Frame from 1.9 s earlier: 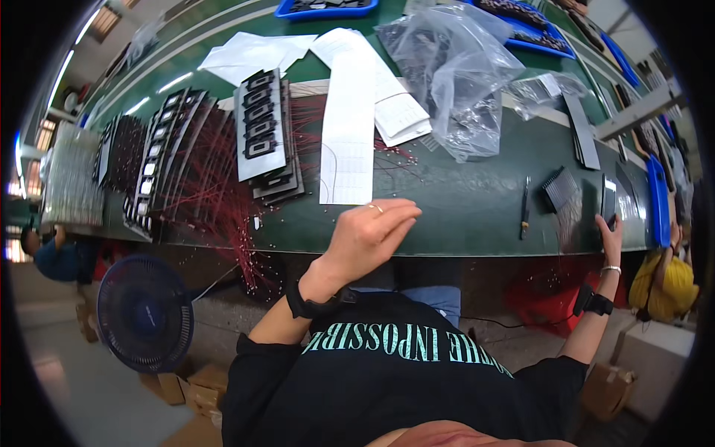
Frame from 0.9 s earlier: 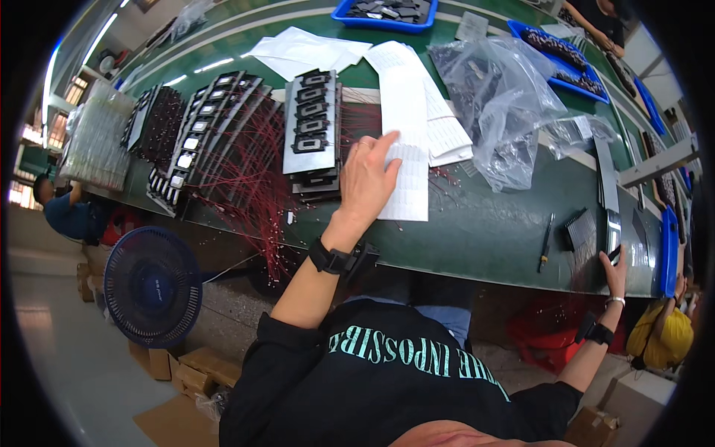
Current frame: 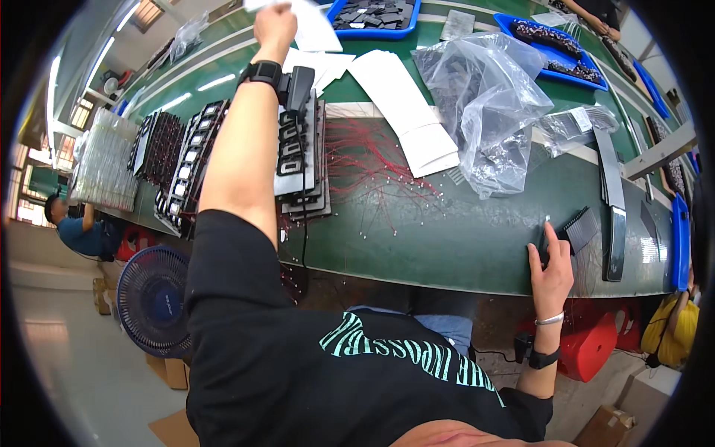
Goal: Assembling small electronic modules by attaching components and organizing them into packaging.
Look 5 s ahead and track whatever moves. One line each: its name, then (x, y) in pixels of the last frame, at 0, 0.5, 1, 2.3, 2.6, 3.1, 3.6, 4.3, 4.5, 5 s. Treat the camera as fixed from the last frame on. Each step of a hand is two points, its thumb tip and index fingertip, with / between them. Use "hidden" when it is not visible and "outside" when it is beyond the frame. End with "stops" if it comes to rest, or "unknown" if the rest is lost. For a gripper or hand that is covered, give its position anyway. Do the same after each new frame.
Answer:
single white backing sheet: (307, 22) (309, 60) stops
bundle of white sticker sheets: (407, 110) (407, 110) (407, 110) (401, 100) (423, 87) (364, 75) (287, 180) hidden hidden hidden
metal plate carrying black modules: (293, 143) (293, 143) (292, 139) (421, 236) stops
slim black hand tool: (546, 237) (548, 237) (535, 236) hidden hidden hidden hidden (539, 260) stops
black wired speaker module: (294, 102) (294, 102) (294, 103) hidden (454, 200) stops
black wired speaker module: (293, 118) (293, 118) (292, 118) (440, 215) stops
left hand: (286, 10)/(286, 6) (302, 64)/(295, 60) (309, 178)/(286, 147) (383, 269)/(387, 243) (380, 260)/(384, 240) (353, 212)/(356, 174) (310, 205)/(309, 171) (333, 239)/(356, 227) (294, 257)/(370, 179) unknown
right hand: (538, 250)/(549, 227) (545, 248)/(550, 236) (537, 243)/(543, 234) (401, 136)/(421, 88) (413, 79)/(426, 88) (391, 148)/(408, 79) (378, 287)/(383, 201) unknown

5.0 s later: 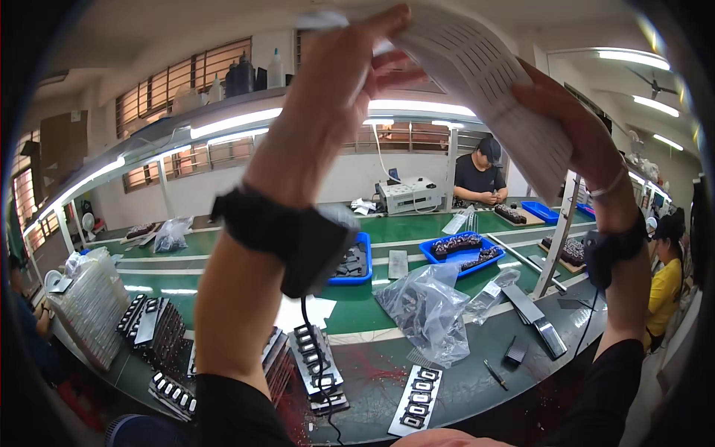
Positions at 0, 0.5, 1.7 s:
bundle of white sticker sheets: (475, 73) (400, 69) hidden
left hand: (410, 5)/(407, 22) (372, 51)/(353, 38) (382, 278)/(393, 243)
right hand: (524, 97)/(481, 78) (397, 56)/(388, 64) (463, 368)/(451, 328)

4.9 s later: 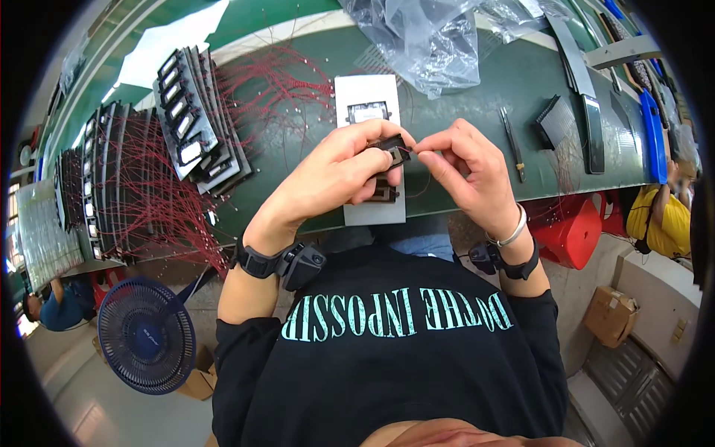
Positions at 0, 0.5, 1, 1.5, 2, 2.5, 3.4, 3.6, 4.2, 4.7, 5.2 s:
clear plastic bag of black covers: (422, 31) (422, 31) (422, 31) (422, 31) (422, 31) (422, 31) outside outside outside (427, 12) (440, 45)
black wired speaker module: (391, 152) (403, 205) (406, 207) (409, 206) (406, 207) (404, 202) (463, 162) (490, 150) (515, 131) (518, 134) (531, 147)
left hand: (388, 156)/(398, 158) (397, 207)/(413, 215) (402, 206)/(406, 219) (408, 207)/(409, 222) (402, 202)/(402, 215) (400, 200)/(400, 213) (384, 39)/(386, 38) (429, 0)/outside (466, 67)/(469, 47) (447, 129)/(466, 118) (489, 178)/(492, 166)
right hand: (427, 156)/(421, 145) (413, 186)/(412, 180) (418, 190)/(414, 186) (419, 193)/(415, 186) (419, 193)/(415, 187) (418, 194)/(415, 188) (491, 160)/(484, 155) (514, 161)/(502, 149) (522, 140)/(503, 123) (542, 156)/(530, 135) (549, 171)/(542, 156)

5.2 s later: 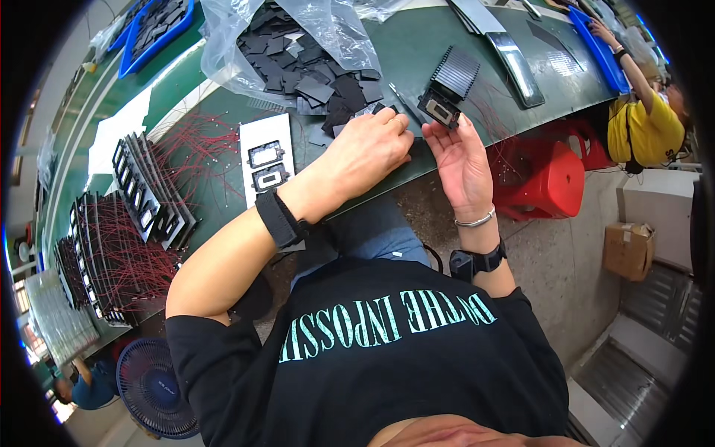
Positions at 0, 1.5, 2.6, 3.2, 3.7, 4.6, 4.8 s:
black wired speaker module: (439, 108) (350, 159) (345, 183) (370, 207) (354, 181) stops
black wired speaker module: (265, 154) (265, 154) (265, 154) (265, 154) (272, 150) (293, 169) (298, 174)
flat black cover: hidden (334, 184) (346, 179) (372, 208) (354, 180) stops
left hand: (405, 157)/(404, 144) (324, 210)/(323, 177) (336, 203)/(329, 172) (359, 211)/(357, 201) (274, 154)/(267, 144) (293, 163)/(312, 161) (297, 169)/(313, 181)
right hand: (467, 124)/(454, 112) (380, 149)/(361, 150) (352, 178)/(350, 171) (374, 201)/(374, 194) (408, 128)/(405, 122) (320, 147)/(316, 141) (310, 152)/(309, 146)

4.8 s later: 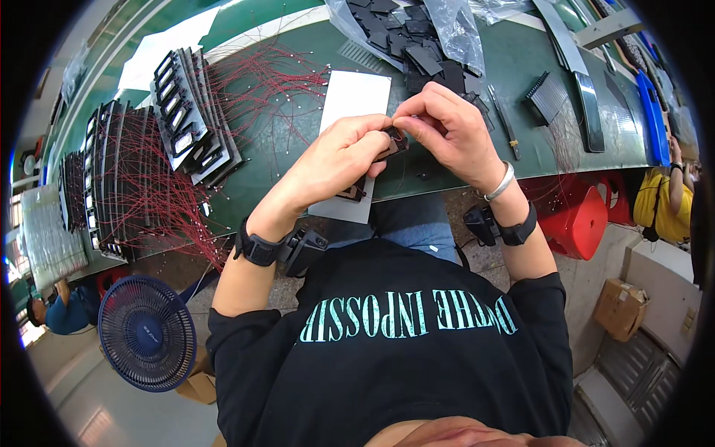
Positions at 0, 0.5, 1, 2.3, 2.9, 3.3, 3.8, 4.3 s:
black wired speaker module: (390, 143) (389, 148) (395, 151) (414, 151) (421, 156) (416, 155) (424, 160) (431, 166)
left hand: (389, 137)/(397, 154) (393, 145)/(394, 162) (392, 148)/(387, 166) (412, 145)/(398, 164) (418, 152)/(409, 169) (413, 146)/(404, 169) (418, 154)/(402, 174) (428, 170)/(406, 182)
right hand: (404, 123)/(404, 117) (404, 132)/(404, 127) (410, 138)/(406, 133) (430, 134)/(434, 130) (430, 139)/(433, 134) (430, 142)/(431, 139) (436, 154)/(438, 150) (446, 159)/(440, 153)

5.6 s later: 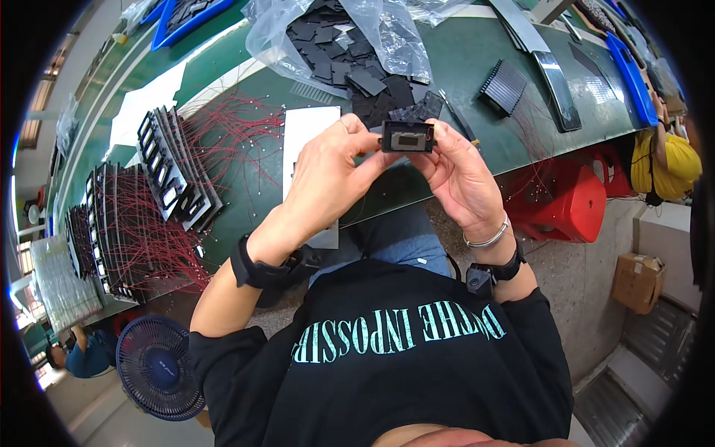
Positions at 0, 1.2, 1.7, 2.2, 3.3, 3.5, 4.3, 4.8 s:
black wired speaker module: (407, 137) (374, 164) (374, 166) (373, 165) (382, 168) (390, 205) (377, 184) (377, 183)
flat black cover: hidden (372, 163) (373, 166) (372, 165) (382, 169) (390, 205) (377, 183) (377, 182)
left hand: (392, 159)/(389, 156) (372, 182)/(378, 143) unknown
right hand: (448, 129)/(422, 121) (397, 145)/(389, 146) (390, 148)/(386, 149) (388, 149)/(384, 150) (394, 170)/(397, 140) (410, 202)/(403, 182) (405, 182)/(389, 174) (403, 176)/(386, 177)

